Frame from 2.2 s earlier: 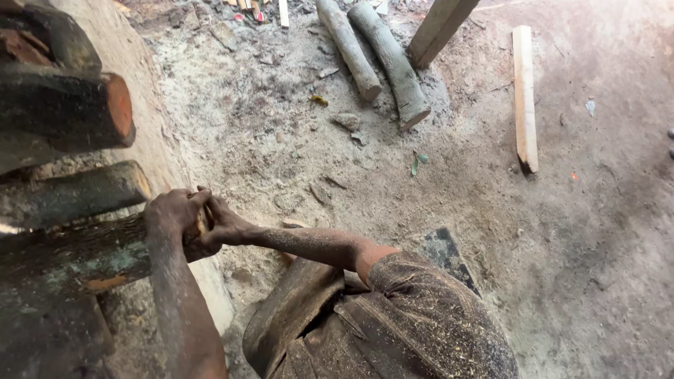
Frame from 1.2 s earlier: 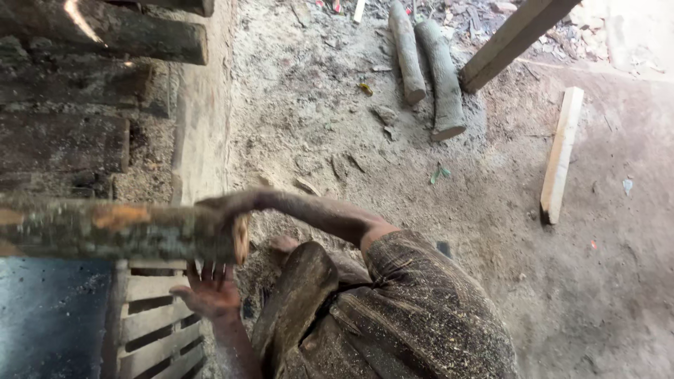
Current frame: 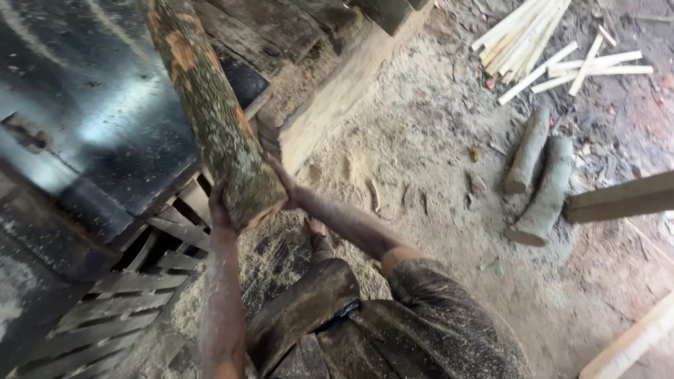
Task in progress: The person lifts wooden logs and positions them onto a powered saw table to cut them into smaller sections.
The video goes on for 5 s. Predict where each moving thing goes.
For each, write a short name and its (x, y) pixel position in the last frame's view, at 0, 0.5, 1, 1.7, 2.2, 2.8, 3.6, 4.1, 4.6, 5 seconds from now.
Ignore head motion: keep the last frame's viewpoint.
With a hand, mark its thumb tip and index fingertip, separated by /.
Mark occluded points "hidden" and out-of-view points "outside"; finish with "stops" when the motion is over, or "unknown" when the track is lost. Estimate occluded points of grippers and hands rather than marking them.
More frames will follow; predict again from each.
mottled bark log with orange patches: (205, 95) (205, 152) (215, 150) (174, 111) (199, 175) (244, 242) (303, 297) (291, 297) (291, 293) (284, 289)
left hand: (223, 180)/(234, 171) (253, 293)/(244, 289) (292, 285)/(268, 280) (262, 198)/(272, 188) (261, 267)/(264, 253) (325, 320)/(336, 303) outside outside/(393, 378) outside/(384, 378) outside/(383, 378)
right hand: (274, 173)/(243, 163) (291, 260)/(277, 257) (304, 273)/(316, 237) (280, 154)/(260, 181) (285, 221)/(272, 244) (347, 276)/(338, 300) (425, 355)/(411, 376) (409, 346)/(398, 370) (411, 348)/(398, 372) (404, 342)/(390, 361)

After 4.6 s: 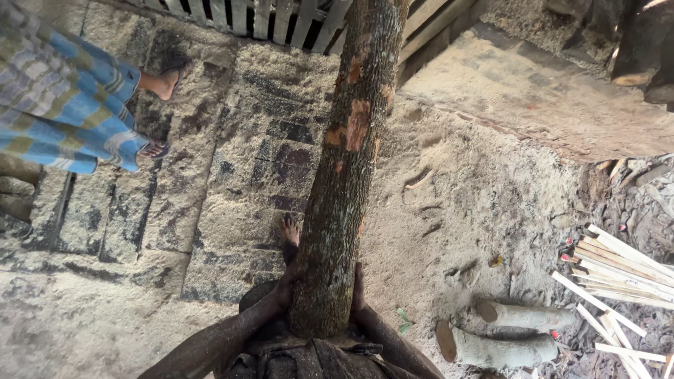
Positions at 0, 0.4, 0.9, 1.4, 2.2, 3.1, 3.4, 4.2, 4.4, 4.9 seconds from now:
mottled bark log with orange patches: (353, 132) (351, 124) (354, 117) (356, 92) (366, 64) (376, 23) outside outside outside outside
left hand: (303, 269)/(315, 254) (300, 259)/(315, 253) (302, 250)/(316, 247) (302, 233)/(319, 231) (307, 203)/(316, 204) (309, 175)/(315, 172) (317, 155)/(329, 157) (347, 81)/(358, 84) (358, 82)/(358, 83) (378, 59)/(366, 22)
right hand: (361, 264)/(327, 263) (358, 257)/(329, 253) (357, 255)/(323, 249) (355, 237)/(324, 229) (334, 233)/(349, 206) (344, 189)/(363, 160) (356, 168)/(371, 135) (377, 95)/(393, 71) (383, 99)/(398, 72) (395, 34)/outside

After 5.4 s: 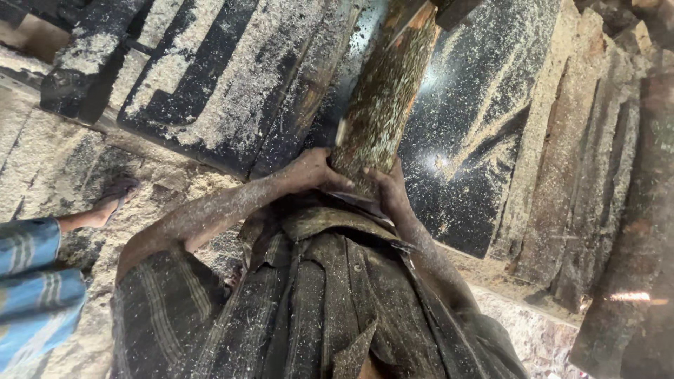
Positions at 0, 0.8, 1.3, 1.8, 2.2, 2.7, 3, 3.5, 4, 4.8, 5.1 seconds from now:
mottled bark log with orange patches: (384, 89) (387, 57) (392, 57) (395, 107) (398, 153) (402, 219) (359, 255) (318, 344) outside outside outside
left hand: (349, 188)/(340, 167) (350, 95)/(341, 87) (296, 120)/(269, 95) (293, 131)/(275, 100) (297, 151)/(281, 125) (356, 256)/(355, 250) (329, 323)/(324, 311) outside outside outside outside
right hand: (367, 171)/(385, 150) (390, 82)/(396, 83) (412, 50)/(407, 57) (323, 188)/(326, 163) (343, 247)/(339, 236) (424, 283)/(400, 258) (351, 316)/(354, 294) outside/(330, 369) outside outside outside

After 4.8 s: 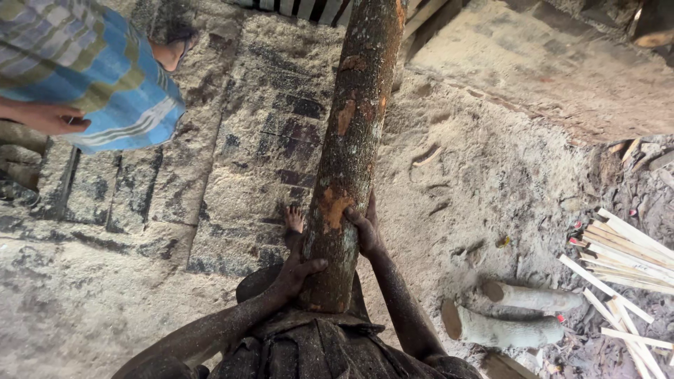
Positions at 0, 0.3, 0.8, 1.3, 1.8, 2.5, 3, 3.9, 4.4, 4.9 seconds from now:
mottled bark log with orange patches: (356, 132) (355, 129) (354, 124) (357, 114) (359, 105) (363, 88) (365, 54) outside outside outside
left hand: (324, 264)/(315, 236) (323, 264)/(316, 240) (321, 263)/(316, 238) (322, 255)/(314, 231) (325, 243)/(311, 215) (325, 228)/(322, 204) (327, 204)/(316, 182) (344, 117)/(332, 96) (359, 75)/(345, 42) outside
right hand: (349, 209)/(375, 191) (348, 211)/(375, 190) (348, 210)/(376, 189) (349, 202)/(377, 182) (351, 193)/(377, 168) (356, 176)/(384, 156) (356, 149)/(387, 130) (353, 133)/(398, 87) (376, 98)/(414, 34) (413, 3)/outside

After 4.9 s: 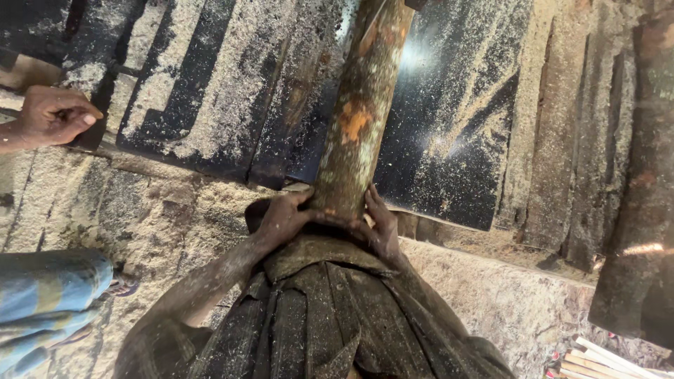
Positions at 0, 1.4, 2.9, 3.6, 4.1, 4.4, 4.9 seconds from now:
mottled bark log with orange patches: (363, 100) (413, 22) (329, 305) outside outside outside outside
dark metal saw guide bar: (295, 95) (292, 118) hidden hidden hidden hidden hidden
left hand: (323, 214)/(312, 190) (275, 211)/(248, 201) outside outside outside outside outside
right hand: (352, 222)/(368, 192) (287, 173)/(303, 145) outside/(355, 351) outside outside outside outside

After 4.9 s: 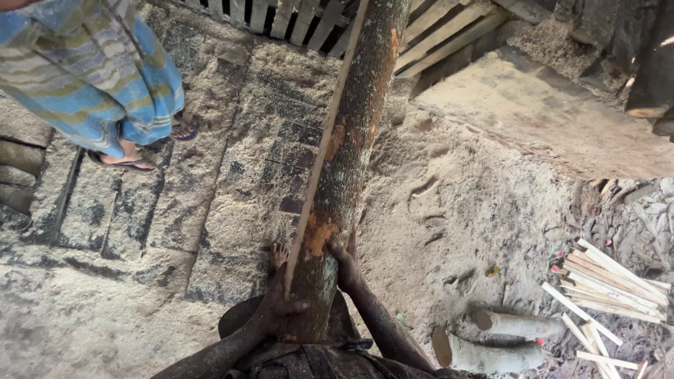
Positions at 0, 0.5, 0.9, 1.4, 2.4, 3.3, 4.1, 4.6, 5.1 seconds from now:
mottled bark log with orange patches: (348, 153) (345, 143) (342, 134) (337, 133) (341, 69) outside outside outside outside
left hand: (307, 306)/(299, 259) (306, 298)/(298, 251) (307, 284)/(301, 245) (307, 305)/(295, 239) (302, 241)/(289, 184) (336, 111)/(318, 55) outside outside outside
right hand: (335, 242)/(357, 226) (335, 238)/(355, 218) (332, 224)/(354, 207) (331, 231)/(352, 206) (330, 178)/(353, 162) (345, 144)/(374, 93) outside outside outside

